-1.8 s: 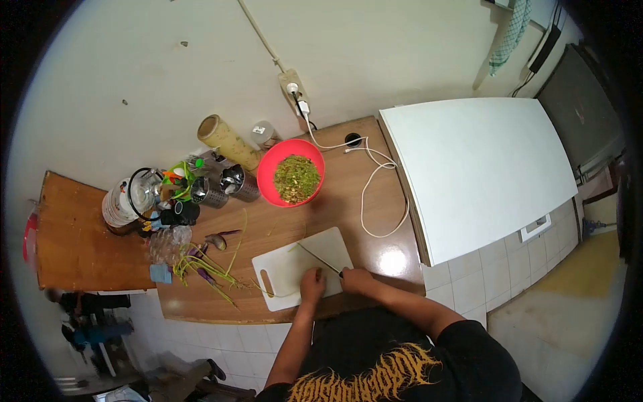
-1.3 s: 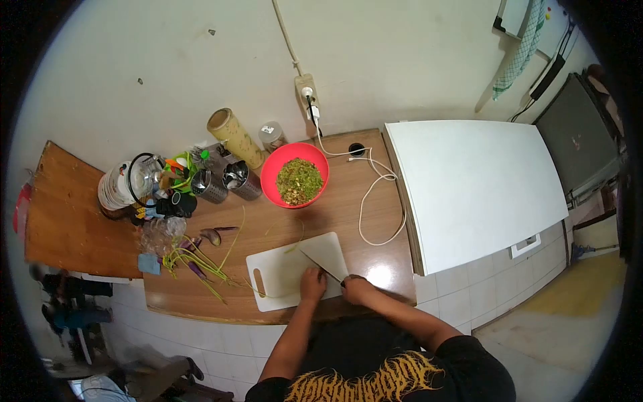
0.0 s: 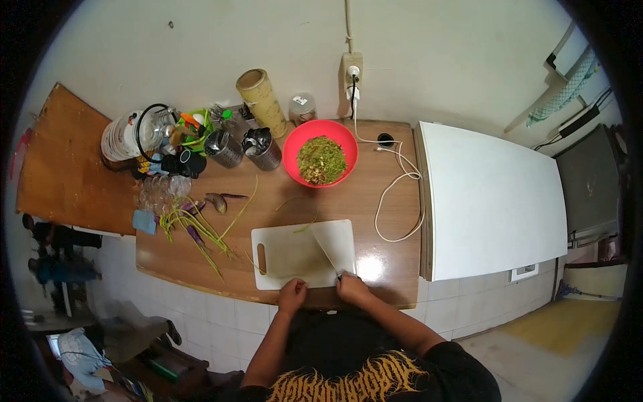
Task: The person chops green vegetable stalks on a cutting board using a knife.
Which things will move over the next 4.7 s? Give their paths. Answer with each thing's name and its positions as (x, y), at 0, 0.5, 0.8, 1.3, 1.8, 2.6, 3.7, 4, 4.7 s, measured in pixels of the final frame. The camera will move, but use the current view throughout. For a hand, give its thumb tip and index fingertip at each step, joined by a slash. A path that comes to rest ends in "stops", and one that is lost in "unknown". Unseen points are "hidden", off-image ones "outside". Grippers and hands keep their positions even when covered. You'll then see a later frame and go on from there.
kitchen knife with black handle: (329, 259) (323, 254) (323, 257) (328, 262) (308, 269) (314, 268) (310, 260) stops
left hand: (307, 284)/(303, 284) (308, 266)/(307, 263) (302, 275)/(303, 272) (279, 281)/(280, 274) (293, 275)/(293, 274) (300, 273)/(302, 270) stops
right hand: (338, 282)/(345, 280) (328, 282)/(335, 283) (316, 283)/(324, 287) (320, 286)/(328, 290) (302, 294)/(312, 299) (307, 292)/(316, 296) (303, 285)/(313, 288) stops

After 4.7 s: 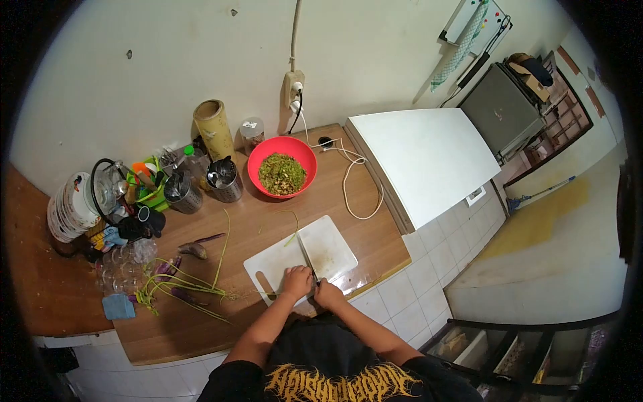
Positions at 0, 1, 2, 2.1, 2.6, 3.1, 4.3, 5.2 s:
kitchen knife with black handle: (308, 261) (314, 262) (329, 238) (329, 240) (342, 247) (347, 236) (348, 235) (336, 250)
thin green vegetable stalk: (292, 286) (297, 286) (312, 279) (310, 279) (306, 280) (312, 276) (304, 284) (301, 280)
left hand: (311, 276)/(310, 274) (313, 276)/(311, 274) (339, 270)/(332, 270) (340, 269)/(333, 270) (324, 267)/(321, 268) (357, 280)/(351, 277) (321, 255)/(318, 256) (309, 279)/(307, 277)
right hand: (315, 287)/(323, 286) (326, 283)/(332, 280) (346, 244)/(347, 241) (347, 246)/(348, 243) (362, 256)/(362, 253) (363, 248)/(364, 249) (363, 251)/(360, 247) (355, 261)/(357, 261)

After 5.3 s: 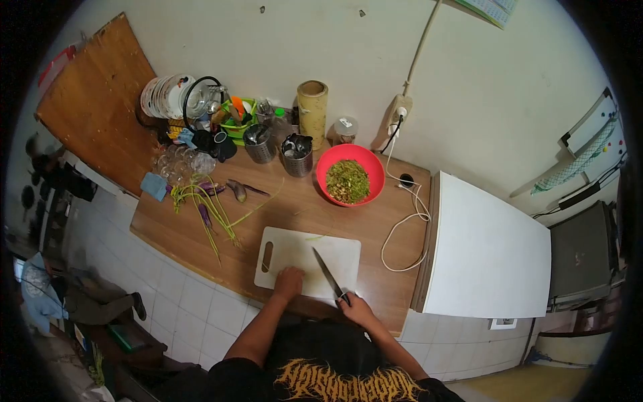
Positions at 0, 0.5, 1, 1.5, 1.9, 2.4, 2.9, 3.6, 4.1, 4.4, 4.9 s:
kitchen knife with black handle: (331, 276) (315, 274) (311, 270) (309, 267) (307, 266) (306, 264) (306, 263) (304, 264) (317, 268) (311, 268) (309, 263)
right hand: (340, 298)/(345, 298) (316, 298)/(326, 300) (309, 292)/(319, 295) (309, 295)/(318, 291) (308, 291)/(318, 288) (306, 290)/(314, 286) (303, 290)/(313, 286) (305, 288)/(311, 286) (316, 289)/(322, 290) (311, 292)/(318, 292) (309, 289)/(316, 289)

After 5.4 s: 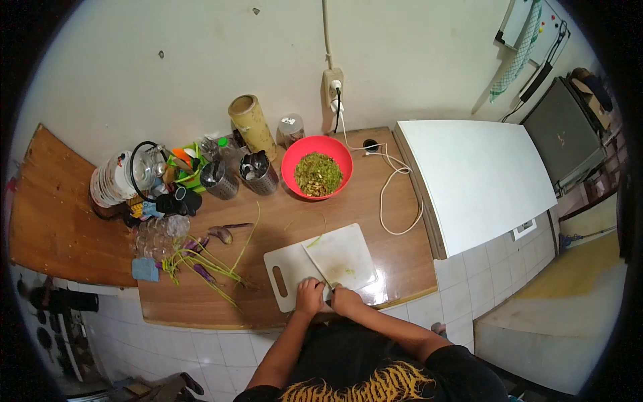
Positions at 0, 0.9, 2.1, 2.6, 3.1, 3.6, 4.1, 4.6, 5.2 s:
kitchen knife with black handle: (320, 270) (317, 270) (312, 271) (311, 272) (310, 273) (309, 274) (324, 271) (339, 267) (336, 271)
thin green vegetable stalk: (325, 284) (322, 284) (319, 286) (318, 288) (315, 287) (314, 289) (315, 287) (340, 273) (352, 273)
left hand: (321, 290)/(324, 285) (319, 289)/(322, 284) (318, 291)/(319, 287) (317, 289)/(317, 286) (314, 292)/(315, 289) (312, 297)/(315, 291) (311, 297)/(314, 289) (342, 280)/(342, 274) (353, 285)/(354, 275)
right hand: (333, 294)/(339, 290) (330, 293)/(335, 290) (325, 294)/(330, 290) (323, 296)/(330, 293) (323, 298)/(329, 296) (319, 298)/(326, 295) (333, 293)/(339, 291) (351, 292)/(358, 286) (352, 297)/(356, 289)

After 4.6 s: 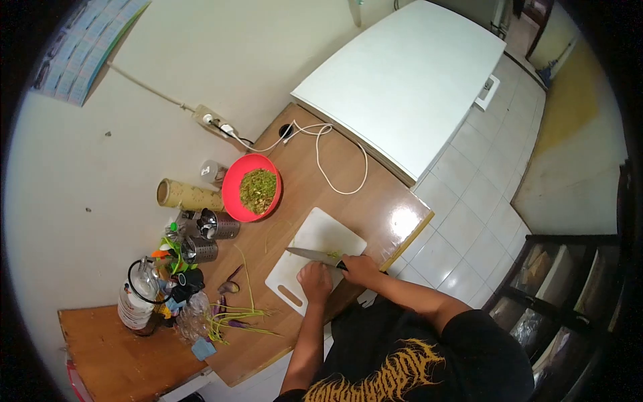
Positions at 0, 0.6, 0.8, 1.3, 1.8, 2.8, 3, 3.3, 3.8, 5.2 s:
kitchen knife with black handle: (320, 257) (317, 263) (324, 270) (336, 245) (319, 274) (305, 273) (305, 272) (302, 271) (301, 271) (298, 277)
thin green vegetable stalk: (320, 264) (332, 257) (317, 261) (313, 288) (306, 284) (309, 288) stops
left hand: (326, 268)/(322, 264) (340, 266)/(334, 257) (325, 265)/(319, 257) (308, 297)/(302, 294) (311, 295)/(309, 292) (309, 300)/(311, 293) (308, 300)/(311, 293) (308, 300)/(311, 293) (309, 299)/(312, 293) (317, 298)/(315, 290)
right hand: (344, 272)/(348, 263) (347, 276)/(347, 267) (345, 283)/(347, 273) (354, 261)/(360, 255) (338, 285)/(346, 278) (323, 292)/(330, 285) (324, 293)/(330, 283) (322, 291)/(329, 282) (322, 290)/(327, 282) (320, 295)/(324, 284)

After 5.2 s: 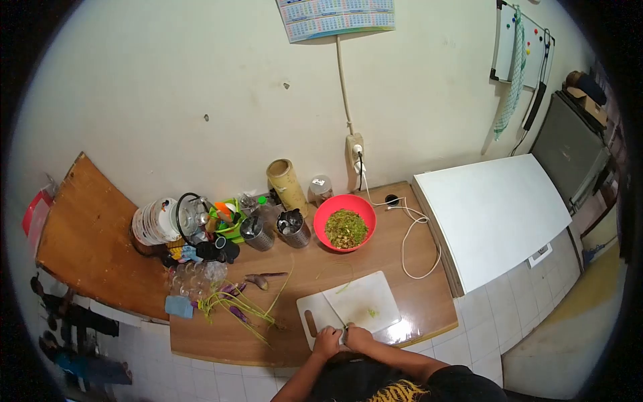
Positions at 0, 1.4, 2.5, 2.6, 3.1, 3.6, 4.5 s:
kitchen knife with black handle: (337, 314) (362, 317) (352, 313) (351, 312) (349, 311) (350, 314) (346, 316)
thin green vegetable stalk: (341, 330) (358, 324) stops
left hand: (339, 339)/(341, 332) (355, 331)/(356, 324) stops
right hand: (346, 337)/(352, 331) (377, 333)/(381, 329) (368, 333)/(372, 328) (367, 332)/(371, 327) stops

